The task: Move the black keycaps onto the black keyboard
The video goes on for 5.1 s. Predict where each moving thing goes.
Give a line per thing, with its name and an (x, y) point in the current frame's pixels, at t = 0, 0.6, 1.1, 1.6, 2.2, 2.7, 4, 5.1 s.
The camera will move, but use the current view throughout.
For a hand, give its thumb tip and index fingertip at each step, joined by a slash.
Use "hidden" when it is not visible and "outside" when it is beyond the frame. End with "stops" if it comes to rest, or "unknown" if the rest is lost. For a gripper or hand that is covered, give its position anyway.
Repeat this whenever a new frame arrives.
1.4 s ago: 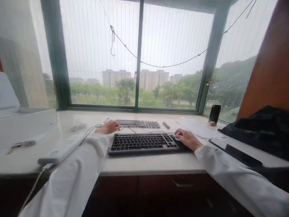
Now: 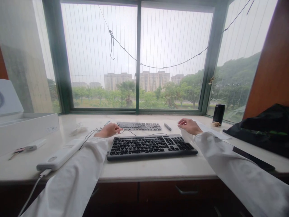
long black keycap: (159, 128) (159, 128) (159, 128) (160, 128) (180, 127) (186, 134) (186, 143) (186, 144)
left hand: (123, 129)/(118, 134) (124, 129)/(119, 134) (124, 128)/(119, 134) (124, 129)/(118, 134) (122, 128)/(118, 133) (126, 122)/(120, 125) (176, 142)/(169, 144) (179, 143)/(171, 146)
right hand: (178, 125)/(179, 125) (170, 120)/(170, 119) (160, 126)/(163, 126) (160, 129)/(163, 129) (178, 128)/(182, 130) (184, 135)/(184, 138) (184, 144)/(187, 147) (184, 146)/(190, 148)

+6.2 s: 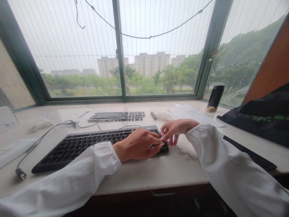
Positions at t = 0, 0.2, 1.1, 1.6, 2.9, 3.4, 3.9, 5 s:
left hand: (161, 146)/(162, 148) (160, 146)/(162, 149) (161, 148)/(163, 148) (161, 146)/(164, 148) (161, 144)/(162, 147) (162, 142)/(160, 145) (162, 143)/(162, 147) (157, 140)/(155, 144)

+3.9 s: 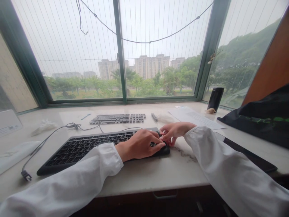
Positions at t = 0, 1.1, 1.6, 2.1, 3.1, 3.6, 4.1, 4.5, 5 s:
left hand: (163, 145)/(163, 149) (159, 143)/(157, 147) (153, 133)/(148, 139) (153, 133)/(148, 139) (154, 135)/(149, 140) (154, 134)/(150, 140) (154, 136)/(150, 141) (155, 136)/(150, 142) (161, 150)/(165, 151)
right hand: (161, 142)/(163, 138) (165, 149)/(163, 143) (167, 146)/(163, 141) (167, 146)/(163, 142) (164, 149)/(164, 144) (163, 148)/(162, 146) (163, 148)/(163, 144) (162, 149)/(163, 145) (165, 147)/(163, 145)

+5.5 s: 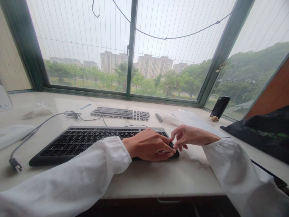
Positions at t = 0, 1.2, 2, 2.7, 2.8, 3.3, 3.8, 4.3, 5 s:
long black keycap: (172, 145) (174, 148) (174, 148) (172, 147) (166, 149) stops
long black keycap: hidden hidden hidden hidden hidden (148, 116) (148, 116) (152, 119) (160, 123)
left hand: (171, 154)/(173, 156) (173, 149)/(167, 152) (171, 142)/(161, 145) (150, 118)/(140, 124) (141, 114)/(133, 118) (133, 114)/(128, 116) (134, 116)/(131, 117) (135, 116)/(133, 117) (139, 116)/(135, 120)
right hand: (173, 148)/(171, 145) (171, 145)/(172, 144) (171, 135)/(170, 136) (172, 145)/(175, 140) (171, 142)/(175, 139) (166, 144)/(170, 140) (150, 116)/(155, 119) unknown

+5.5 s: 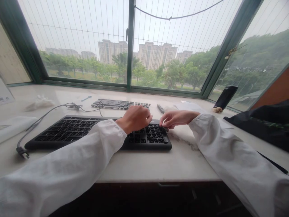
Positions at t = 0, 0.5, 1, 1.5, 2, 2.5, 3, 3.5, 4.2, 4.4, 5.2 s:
left hand: (151, 116)/(144, 120) (152, 117)/(145, 121) (155, 119)/(147, 123) (159, 133)/(160, 133) (161, 132)/(161, 133) (155, 122)/(145, 124) (155, 122)/(145, 124) (155, 122)/(144, 124) (158, 130)/(158, 131) (159, 132)/(161, 133) (158, 131)/(157, 133)
right hand: (165, 127)/(161, 128) (161, 127)/(160, 129) (160, 128)/(160, 129) (161, 128)/(159, 129) (167, 131)/(160, 128) (165, 134)/(162, 130) (165, 133)/(161, 129) (164, 132)/(162, 129) (165, 134)/(162, 129) stops

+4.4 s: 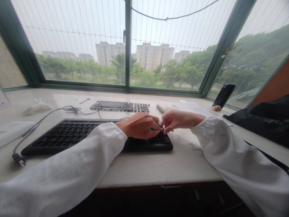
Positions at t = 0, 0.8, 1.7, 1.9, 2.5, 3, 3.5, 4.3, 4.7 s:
left hand: (159, 132)/(161, 133) (158, 131)/(157, 133) (157, 128)/(159, 130) (155, 120)/(155, 122) (153, 118)/(151, 121) (150, 116)/(148, 119) (142, 112)/(138, 116) (138, 111)/(137, 112) (139, 111)/(137, 112)
right hand: (165, 135)/(162, 130) (166, 136)/(161, 130) (165, 122)/(162, 122) (164, 122)/(162, 122) (167, 138)/(165, 136) (166, 136)/(164, 135) (164, 135)/(164, 135) (151, 104)/(151, 103) (149, 106)/(149, 105)

